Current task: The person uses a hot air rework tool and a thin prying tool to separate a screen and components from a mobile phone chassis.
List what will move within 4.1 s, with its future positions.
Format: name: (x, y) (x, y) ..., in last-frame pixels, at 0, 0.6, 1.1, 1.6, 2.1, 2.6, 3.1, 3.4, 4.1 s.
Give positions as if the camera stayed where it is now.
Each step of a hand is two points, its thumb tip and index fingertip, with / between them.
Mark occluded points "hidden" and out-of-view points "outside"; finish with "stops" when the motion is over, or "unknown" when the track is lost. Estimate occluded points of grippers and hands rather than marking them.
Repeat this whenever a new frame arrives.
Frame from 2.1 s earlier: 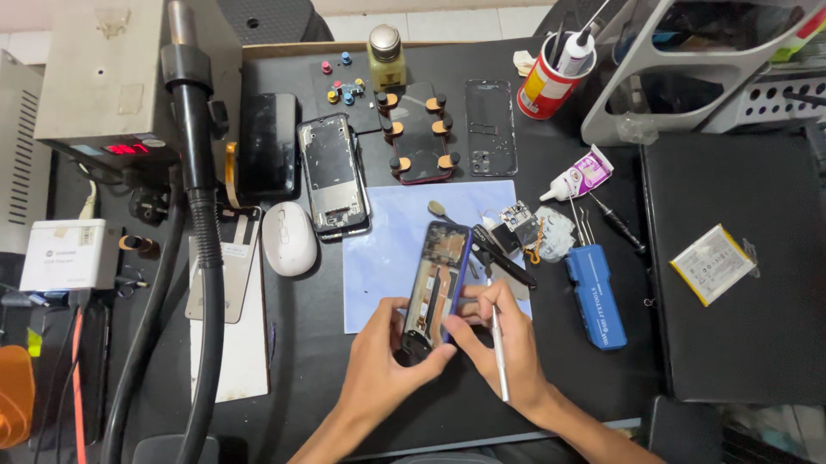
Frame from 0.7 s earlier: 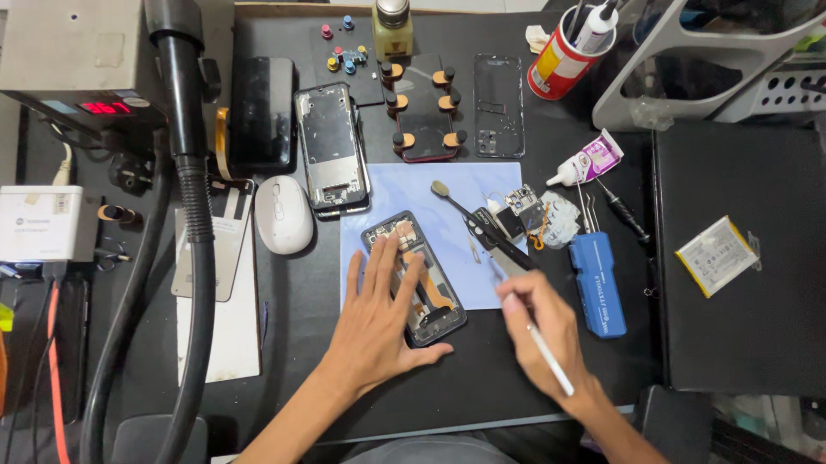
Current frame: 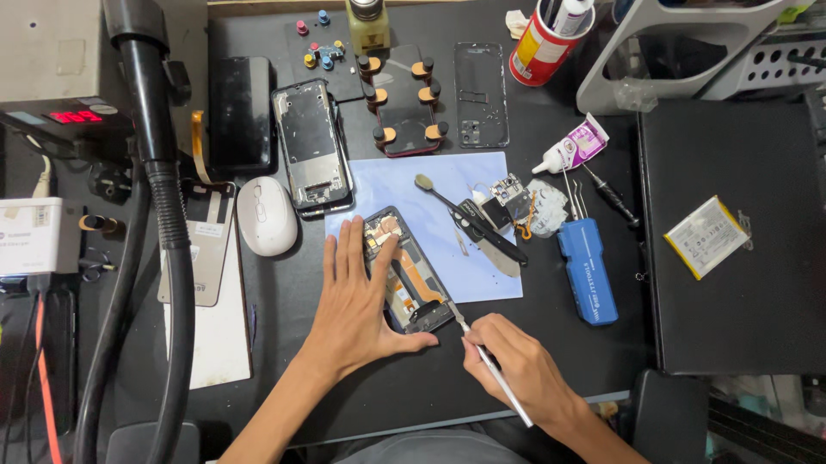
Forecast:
thin silver prying knife: (492, 366) (475, 336) (475, 315) (507, 360) (500, 357) stops
left hand: (436, 342)/(388, 235) (434, 336)/(390, 235) (432, 338)/(389, 240) (439, 330)/(384, 233) (438, 326)/(383, 233) stops
right hand: (467, 349)/(472, 339) (450, 318)/(458, 309) (451, 303)/(460, 295) (475, 341)/(485, 335) (474, 340)/(482, 331) (469, 341)/(478, 333) (470, 337)/(481, 331) stops

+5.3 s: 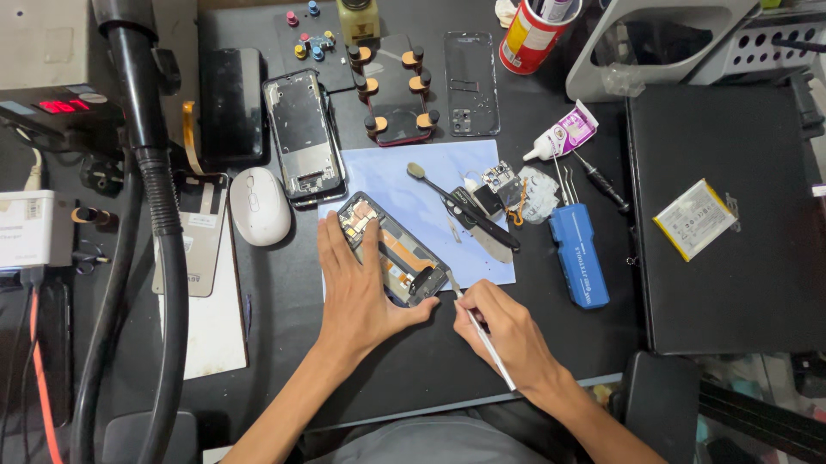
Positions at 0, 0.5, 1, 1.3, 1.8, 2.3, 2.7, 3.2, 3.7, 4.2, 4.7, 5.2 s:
thin silver prying knife: (483, 335) (485, 335) (483, 334) (479, 332) (470, 328) (485, 318) (491, 328) (489, 327) (485, 323) (483, 322) (473, 312) (462, 293)
right hand: (457, 312)/(470, 306) (458, 315)/(471, 309) (455, 311)/(467, 305) (454, 310)/(465, 302) (450, 308)/(460, 301) (459, 300)/(467, 292) (464, 311)/(472, 301) (465, 311)/(472, 301) (462, 310)/(471, 302) (460, 309)/(470, 301) (448, 297)/(459, 288) (437, 281)/(445, 272)

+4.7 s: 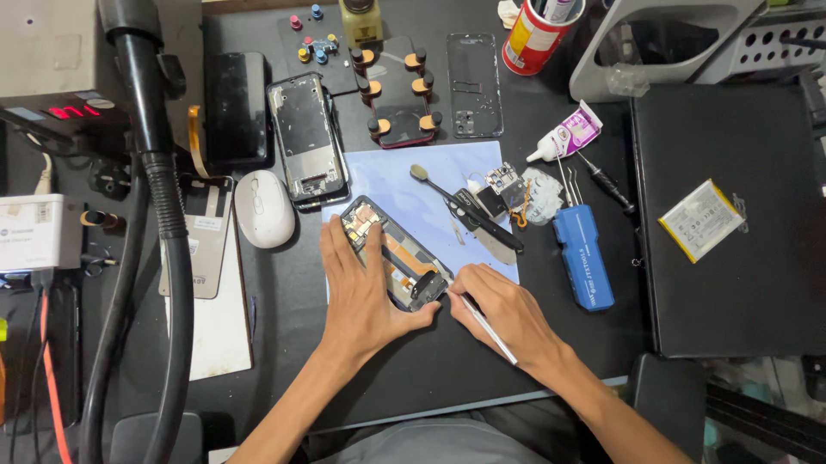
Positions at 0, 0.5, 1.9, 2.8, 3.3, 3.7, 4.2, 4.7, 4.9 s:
opened phone chassis with orange flex cable: (395, 254) (392, 256) (398, 256) (406, 267) (408, 271) stops
thin silver prying knife: (478, 316) (466, 296) (487, 309) (474, 308) (467, 300) (465, 296) (454, 286) (463, 294) (476, 304)
left hand: (433, 309)/(371, 222) (431, 310)/(369, 224) (434, 311)/(374, 224) (441, 330)/(389, 232) (443, 334)/(391, 234) (443, 334)/(393, 237) (443, 332)/(391, 233) (443, 336)/(391, 236) (438, 341)/(396, 242)
right hand: (452, 300)/(463, 291) (441, 284)/(449, 275) (452, 293)/(465, 286) (446, 288)/(455, 281) (439, 281)/(450, 275) (438, 280)/(450, 274) (431, 270)/(442, 265) (435, 278)/(446, 273) (450, 288)/(456, 277)

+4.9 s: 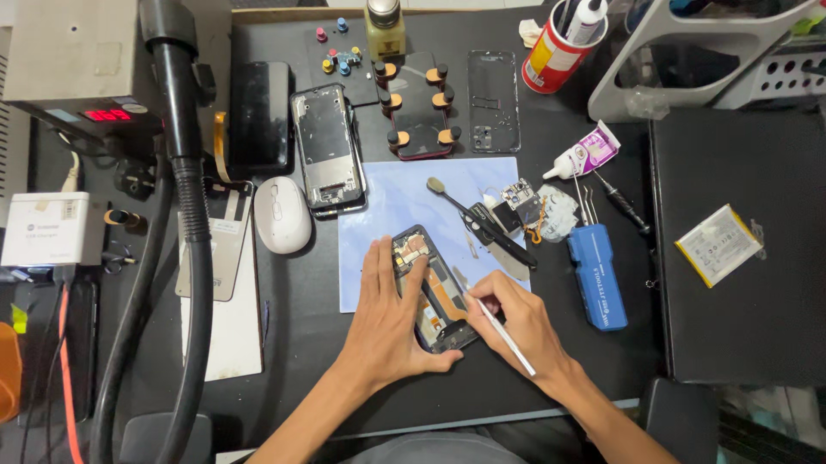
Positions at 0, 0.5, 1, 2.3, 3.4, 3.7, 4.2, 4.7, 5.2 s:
opened phone chassis with orange flex cable: (431, 291) (431, 294) (429, 292) (430, 293) (432, 291) (433, 292) (435, 292) (428, 283) (424, 275)
thin silver prying knife: (496, 324) (488, 329) (481, 330) (478, 326) (484, 324) (485, 323) (487, 320) (496, 332) (488, 363)
left hand: (455, 358)/(418, 257) (453, 358)/(424, 256) (455, 356)/(421, 254) (456, 356)/(419, 258) (460, 356)/(419, 257) (459, 358)/(420, 258) (460, 359)/(419, 259) (466, 356)/(412, 249) (431, 300)/(430, 294)
right hand: (470, 305)/(476, 295) (464, 308)/(470, 293) (456, 306)/(461, 291) (453, 299)/(457, 290) (459, 303)/(467, 295) (458, 302)/(468, 295) (459, 297)/(469, 290) (463, 304)/(472, 292) (448, 335)/(455, 327)

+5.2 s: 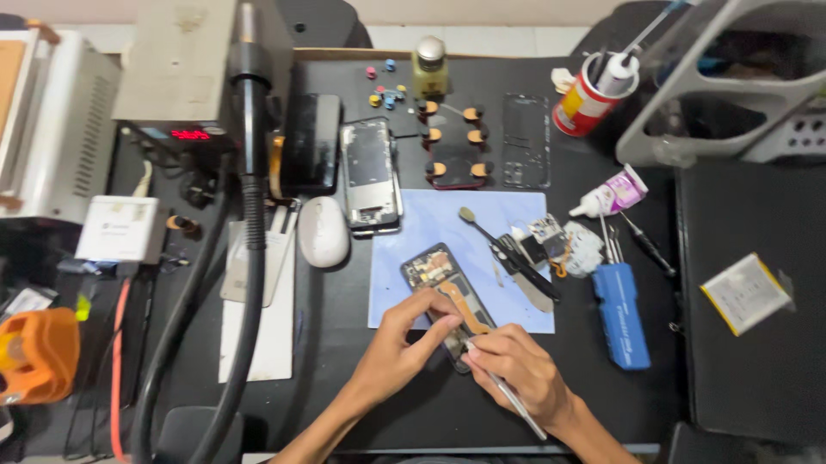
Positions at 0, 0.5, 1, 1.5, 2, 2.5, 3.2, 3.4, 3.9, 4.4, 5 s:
opened phone chassis with orange flex cable: (449, 302) (449, 308) (449, 308) (457, 306) (409, 307) (407, 317) (415, 309) (429, 319) stops
thin silver prying knife: (507, 391) (511, 372) (538, 338) (505, 348) (467, 388) (452, 282) (494, 336) (525, 326) (555, 312) stops
black hot air gun with hose: (252, 119) (252, 119) (231, 107) (174, 64) (141, 60) (129, 62) (244, 103) (308, 149) (441, 247) (444, 250) (414, 233)
left hand: (456, 325)/(455, 319) (298, 186)/(326, 182) (209, 151)/(199, 114) (201, 117)/(162, 87) (158, 114)/(108, 74) (91, 128)/(57, 60) (119, 166)/(177, 126) (207, 176)/(260, 151) (449, 264)/(467, 239) (450, 260)/(463, 246) (418, 233)/(430, 227)
right hand: (469, 360)/(477, 352) (478, 340)/(488, 331) (512, 306)/(508, 298) (456, 366)/(496, 334) (431, 396)/(453, 373) (440, 334)/(449, 285) (453, 347)/(489, 319) (486, 317)/(514, 314) (525, 292)/(533, 292) stops

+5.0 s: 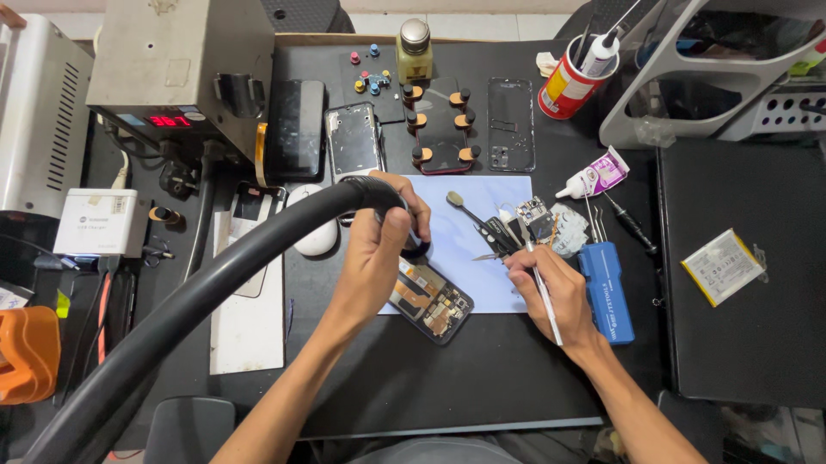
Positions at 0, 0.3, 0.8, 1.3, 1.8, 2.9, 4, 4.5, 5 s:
black hot air gun with hose: (398, 214) (367, 199) (342, 191) (375, 202) (337, 189) (385, 208) (419, 230) (381, 208) (337, 189)
left hand: (401, 210)/(413, 206) (366, 197)/(381, 187) (336, 182)/(355, 176) (354, 195)/(380, 186) (330, 175)/(354, 176) (375, 199)/(398, 194) (421, 230)/(435, 221) (373, 199)/(393, 196) (316, 176)/(341, 171)

